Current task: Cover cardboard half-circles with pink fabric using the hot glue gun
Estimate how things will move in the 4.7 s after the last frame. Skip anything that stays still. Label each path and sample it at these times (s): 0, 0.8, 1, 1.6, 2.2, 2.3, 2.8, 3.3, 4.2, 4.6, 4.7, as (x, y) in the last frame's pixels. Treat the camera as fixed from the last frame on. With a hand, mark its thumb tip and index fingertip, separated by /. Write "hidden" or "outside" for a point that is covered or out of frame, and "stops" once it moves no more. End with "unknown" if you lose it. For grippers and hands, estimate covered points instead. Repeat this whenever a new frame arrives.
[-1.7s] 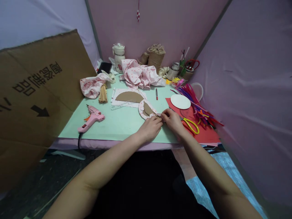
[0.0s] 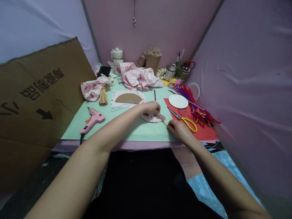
cardboard half-circle edged with pink fabric: (151, 116) (147, 111) stops
left hand: (157, 114)/(158, 114) (157, 121)/(164, 119) (156, 121)/(162, 118) (156, 122)/(160, 119) stops
right hand: (169, 126)/(168, 127) (168, 127)/(168, 128) (168, 127)/(168, 128) (166, 121)/(166, 117) (166, 125)/(166, 127) (166, 125)/(166, 127) (166, 125)/(166, 128) (162, 120)/(162, 116) (164, 124)/(164, 125) stops

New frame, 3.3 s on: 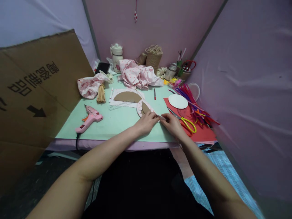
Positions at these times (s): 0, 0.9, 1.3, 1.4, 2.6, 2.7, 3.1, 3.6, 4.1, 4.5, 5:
right hand: (161, 120)/(161, 116) (164, 124)/(163, 125) (164, 124)/(163, 125) (164, 124)/(163, 124) (161, 118)/(159, 120) (162, 118)/(159, 120) (160, 120)/(157, 119) (158, 121)/(155, 121) (173, 124)/(167, 119) (163, 123)/(157, 119) (167, 128)/(165, 123)

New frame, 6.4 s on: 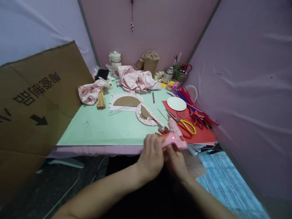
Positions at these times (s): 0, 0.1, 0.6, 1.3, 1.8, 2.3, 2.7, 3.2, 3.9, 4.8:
pink hot glue gun: (172, 138) (180, 138) (177, 140) (168, 129) (167, 127) (167, 127) (168, 128) (167, 127) (169, 129) (170, 129)
cardboard half-circle edged with pink fabric: (146, 115) (146, 115) (149, 117) (149, 119) stops
left hand: (168, 147)/(167, 140) (174, 149)/(176, 142) (160, 121)/(160, 121) (161, 117)/(162, 118) stops
right hand: (165, 142)/(158, 139) (177, 137)/(168, 135) (174, 139)/(170, 140) (164, 128)/(161, 134) (163, 127)/(160, 135) (162, 127)/(161, 138) (163, 127)/(162, 139) (162, 126)/(160, 134) (163, 128)/(162, 137) (164, 128)/(164, 141)

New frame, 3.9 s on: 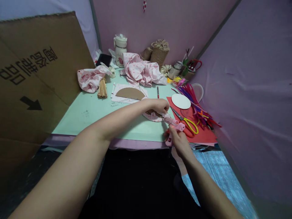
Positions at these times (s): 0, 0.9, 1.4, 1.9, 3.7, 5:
pink hot glue gun: (173, 127) (174, 126) (175, 128) (181, 127) hidden (153, 114)
cardboard half-circle edged with pink fabric: (153, 115) (153, 115) (153, 115) (149, 108) stops
long translucent glue stick: (191, 51) (191, 51) (191, 51) (191, 51) (216, 25) (204, 108)
left hand: (164, 113)/(165, 114) (163, 113)/(165, 114) (163, 113)/(165, 114) (166, 124)/(160, 125) unknown
right hand: (169, 125)/(165, 134) (169, 125)/(167, 138) (171, 127)/(166, 135) (181, 129)/(168, 125) (230, 16)/(228, 23) (226, 103)/(217, 108)

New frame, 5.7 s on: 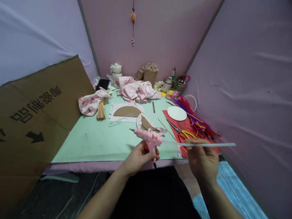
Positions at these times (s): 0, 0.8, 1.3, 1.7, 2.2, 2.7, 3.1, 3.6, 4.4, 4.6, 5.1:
pink hot glue gun: (150, 140) (156, 146) (159, 144) (187, 152) (178, 143) (172, 138) (171, 137) (171, 137) (173, 139) (174, 139) (176, 141)
cardboard half-circle edged with pink fabric: (147, 123) (147, 123) (147, 123) (147, 123) (149, 130) stops
long translucent glue stick: (199, 145) (197, 155) (203, 160) (225, 184) (229, 174) (212, 159) (207, 158) (207, 157) (208, 160) (209, 161) (212, 163)
left hand: (158, 153)/(155, 148) (167, 160)/(162, 153) (170, 158)/(165, 151) (185, 179)/(180, 171) (160, 130)/(159, 128) (159, 127)/(159, 129) stops
right hand: (196, 145)/(192, 146) (184, 149)/(181, 149) (182, 150)/(177, 147) (181, 153)/(175, 151) (174, 143)/(169, 148) (168, 138)/(167, 147) (167, 137)/(167, 146) (167, 137)/(167, 146) (169, 139)/(170, 149) (170, 140)/(171, 151) (171, 143)/(173, 152)

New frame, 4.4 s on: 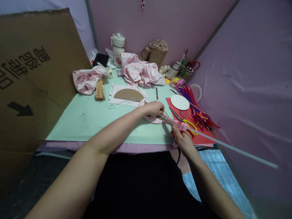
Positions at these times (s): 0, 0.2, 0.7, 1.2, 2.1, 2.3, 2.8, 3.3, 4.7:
pink hot glue gun: (176, 126) (177, 126) (178, 128) (178, 128) (183, 129) (187, 123) (127, 114) (83, 116) (86, 118)
wooden skewer: (167, 114) (167, 114) (167, 114) (167, 114) (167, 114) (167, 114) (167, 114) (169, 116) (170, 127)
long translucent glue stick: (230, 147) (232, 148) (235, 150) (236, 150) (247, 165) (221, 164) (154, 148) (116, 123) (107, 120)
left hand: (161, 113)/(161, 115) (161, 113)/(161, 115) (161, 113)/(161, 115) (161, 113)/(161, 115) (161, 113)/(162, 114) (162, 105)/(161, 105) (126, 129)/(126, 126) (85, 128)/(82, 130) (154, 111)/(160, 112)
right hand: (172, 126)/(171, 135) (173, 126)/(172, 137) (174, 129)/(173, 138) (174, 128)/(175, 140) (178, 130)/(176, 137) (182, 125)/(175, 128) (126, 127)/(125, 118) (177, 122)/(177, 125) (182, 138)/(179, 141)

